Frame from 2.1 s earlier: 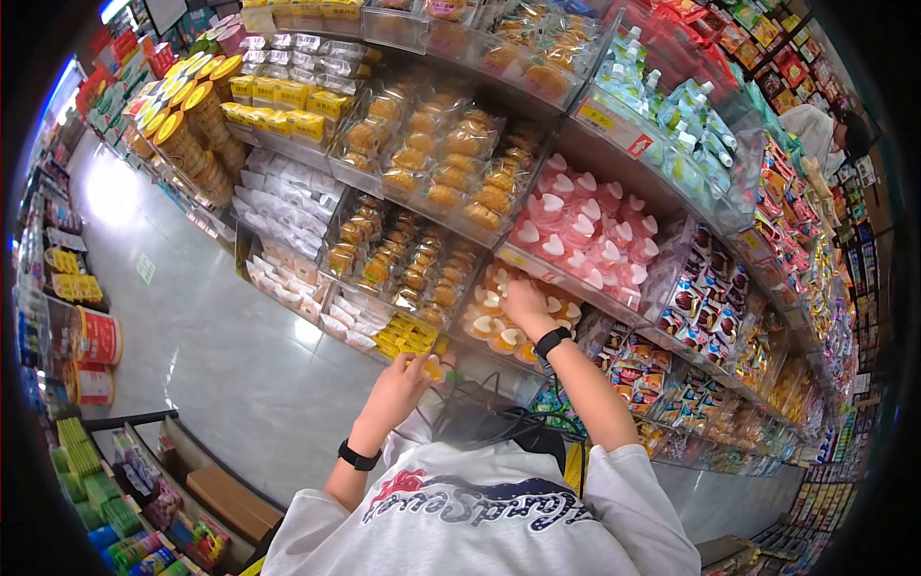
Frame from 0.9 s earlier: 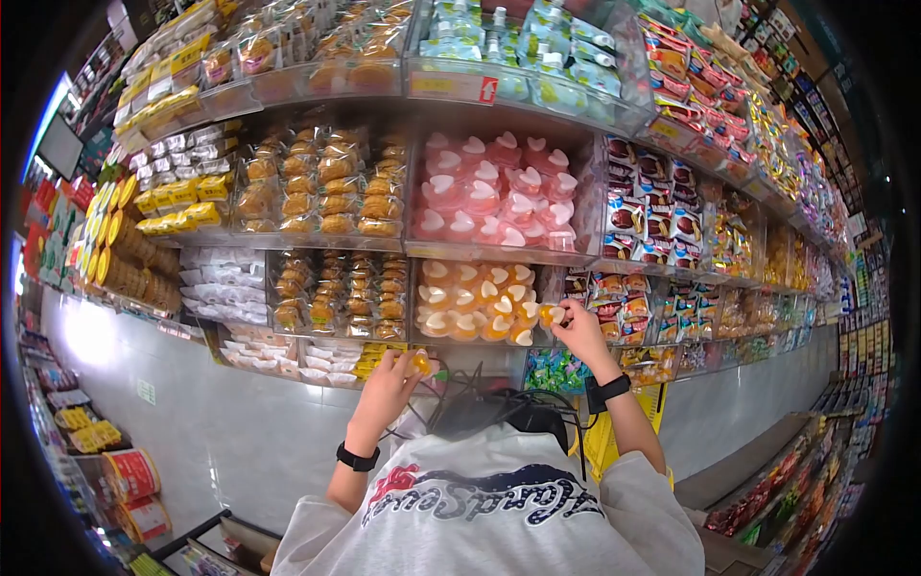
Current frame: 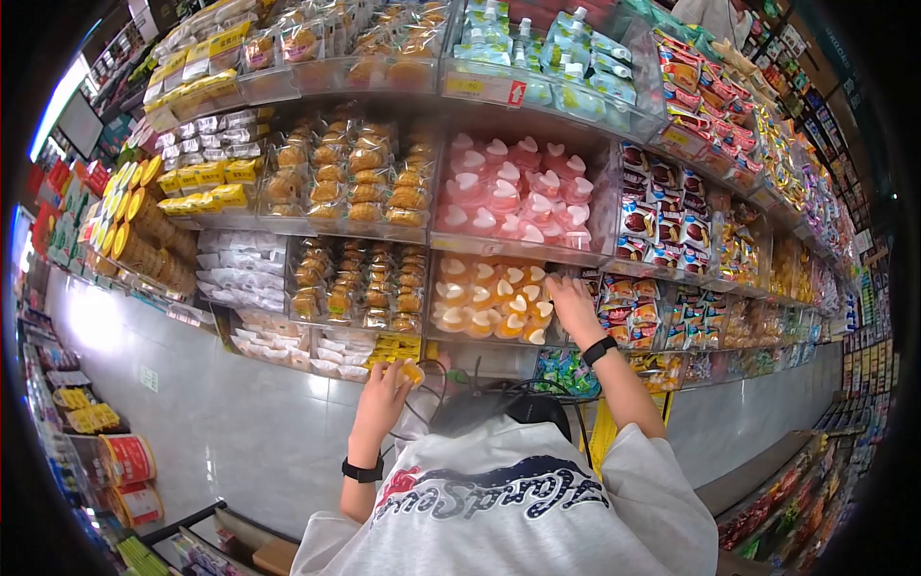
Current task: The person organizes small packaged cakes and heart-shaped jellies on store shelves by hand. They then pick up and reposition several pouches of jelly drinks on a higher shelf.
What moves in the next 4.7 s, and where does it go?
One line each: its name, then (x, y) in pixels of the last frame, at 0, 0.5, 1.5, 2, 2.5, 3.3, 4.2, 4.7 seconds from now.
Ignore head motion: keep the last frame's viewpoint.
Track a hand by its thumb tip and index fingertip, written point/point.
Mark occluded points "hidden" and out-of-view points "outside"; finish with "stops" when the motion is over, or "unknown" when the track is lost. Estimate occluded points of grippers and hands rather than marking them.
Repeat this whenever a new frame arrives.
orange heart-shaped jelly cup: (412, 373) (411, 377) (508, 298) hidden hidden hidden hidden hidden
left hand: (410, 384)/(401, 362) (410, 388)/(401, 367) (513, 315)/(517, 292) (538, 269)/(549, 263) (546, 262)/(544, 259) (551, 273)/(545, 267) (439, 333)/(439, 326) (483, 317)/(483, 310)
right hand: (560, 297)/(553, 281) (549, 281)/(549, 278) (619, 363)/(619, 361) (621, 406)/(621, 406) (621, 419)/(621, 417) (619, 404)/(619, 402) (540, 303)/(543, 286) (543, 313)/(545, 301)

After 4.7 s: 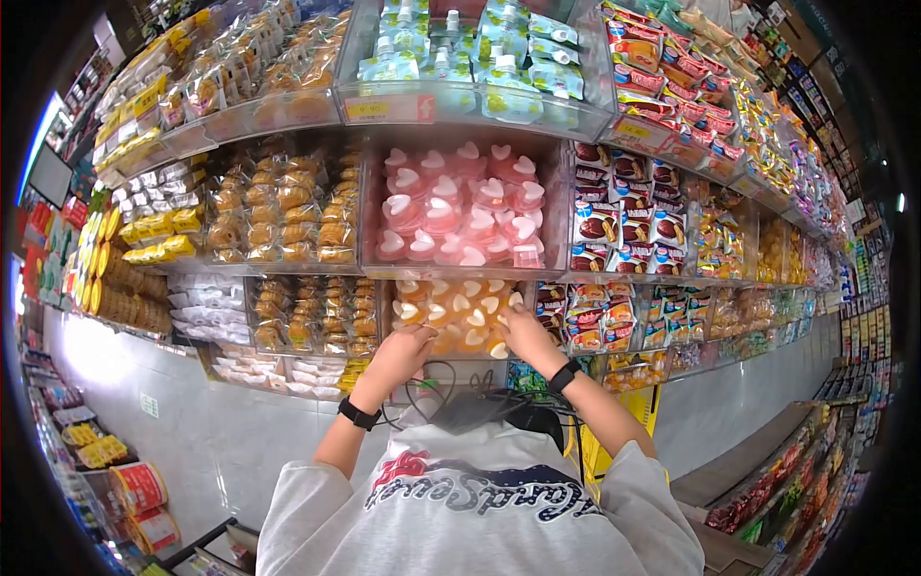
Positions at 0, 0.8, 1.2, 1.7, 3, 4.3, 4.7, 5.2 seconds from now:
left hand: (431, 344)/(432, 335) (412, 353)/(411, 347) (410, 354)/(410, 348) (438, 351)/(441, 342) (458, 349)/(455, 337) (456, 348)/(458, 330) (412, 345)/(412, 332) (389, 342)/(388, 334)
right hand: (501, 328)/(503, 315) (488, 346)/(504, 346) (486, 340)/(503, 334) (486, 336)/(503, 342) (495, 348)/(507, 339) (521, 322)/(520, 312) (511, 323)/(507, 316) (475, 321)/(479, 308)

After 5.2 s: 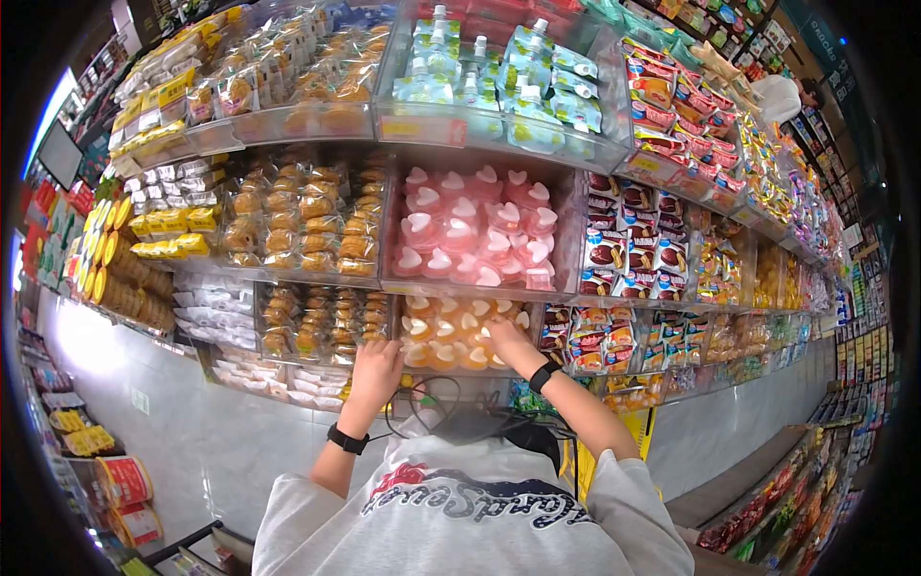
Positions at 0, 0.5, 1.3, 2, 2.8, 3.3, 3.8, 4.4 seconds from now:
right hand: (483, 340)/(487, 327) (483, 343)/(483, 328) (473, 326)/(465, 318) (571, 354)/(576, 342) (597, 424)/(602, 417) (580, 418)/(583, 410) (576, 428)/(582, 421) (579, 453)/(584, 447)

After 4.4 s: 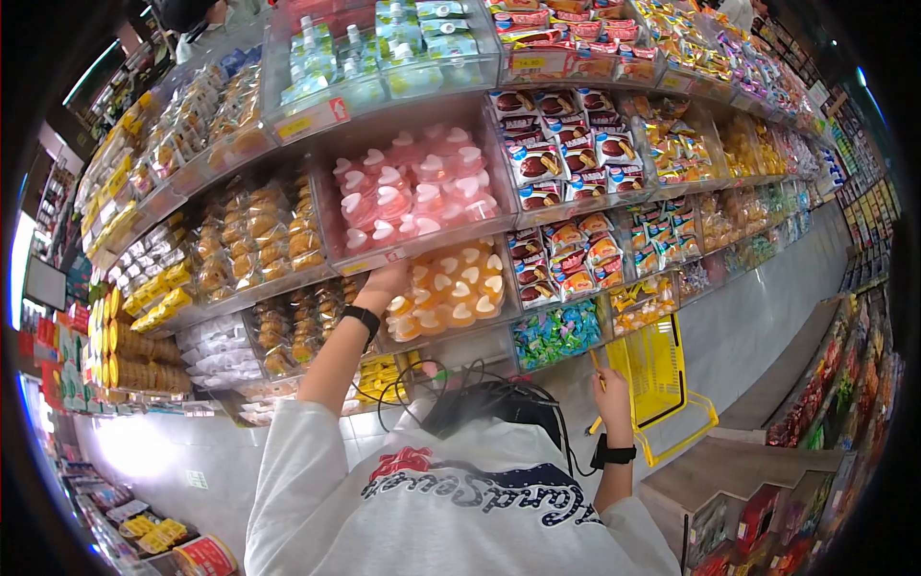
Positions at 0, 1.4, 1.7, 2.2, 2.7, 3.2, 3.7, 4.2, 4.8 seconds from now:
left hand: (410, 274)/(408, 266) (430, 254)/(430, 250) (442, 245)/(441, 238) (452, 241)/(451, 235) (413, 302)/(414, 296) (369, 345)/(367, 342) (388, 316)/(385, 306) (438, 252)/(430, 217) (437, 228)/(419, 222)
right hand: (595, 378)/(598, 370) (602, 400)/(606, 394) (600, 394)/(605, 388) (597, 406)/(601, 399) (575, 351)/(578, 341) (485, 305)/(487, 287) (480, 280)/(478, 270) (475, 196)/(483, 189) (470, 201)/(485, 198)

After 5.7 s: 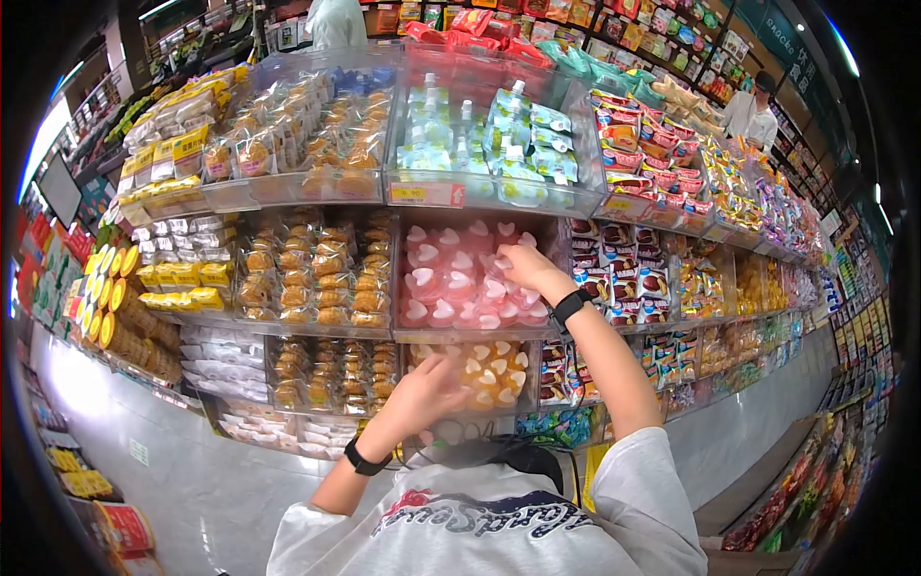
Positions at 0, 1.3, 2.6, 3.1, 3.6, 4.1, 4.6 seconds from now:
left hand: (470, 392)/(461, 364) (430, 384)/(427, 359) (416, 385)/(411, 365) (416, 386)/(411, 367) (414, 388)/(408, 370) (418, 387)/(412, 369) (433, 388)/(430, 371)
right hand: (501, 274)/(496, 257) (475, 319)/(489, 301) (489, 253)/(474, 244) (474, 239)/(480, 233) (475, 236)/(478, 232) (503, 264)/(508, 250) (506, 275)/(505, 259)

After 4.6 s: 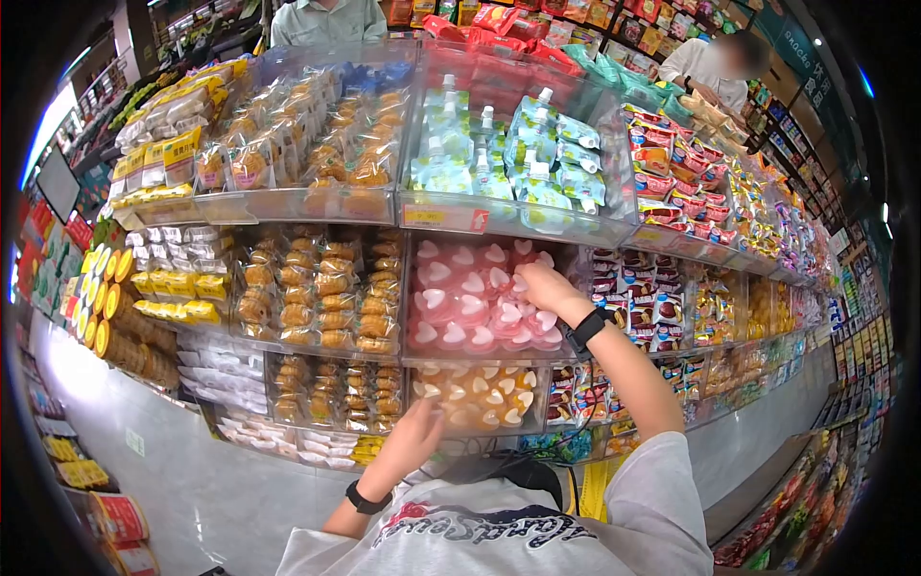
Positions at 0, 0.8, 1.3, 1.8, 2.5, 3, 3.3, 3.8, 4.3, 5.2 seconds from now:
pink heart-shaped jelly cup: hidden (465, 414) (562, 300) (554, 283) (549, 275) (547, 277) (544, 276) (560, 298) stops
left hand: (442, 419)/(439, 400) (476, 428)/(462, 370) (474, 424)/(478, 390) (475, 432)/(481, 409) (470, 428)/(474, 411) (470, 427)/(472, 411) (472, 428)/(476, 411) (463, 425)/(463, 412) stops
right hand: (521, 297)/(520, 280) (480, 431)/(456, 408) (558, 322)/(551, 304) (554, 291)/(552, 273) (550, 273)/(554, 264) (547, 274)/(553, 266) (544, 277)/(546, 271) (560, 304)/(563, 292) (566, 300)/(558, 290) (555, 307)/(555, 303)

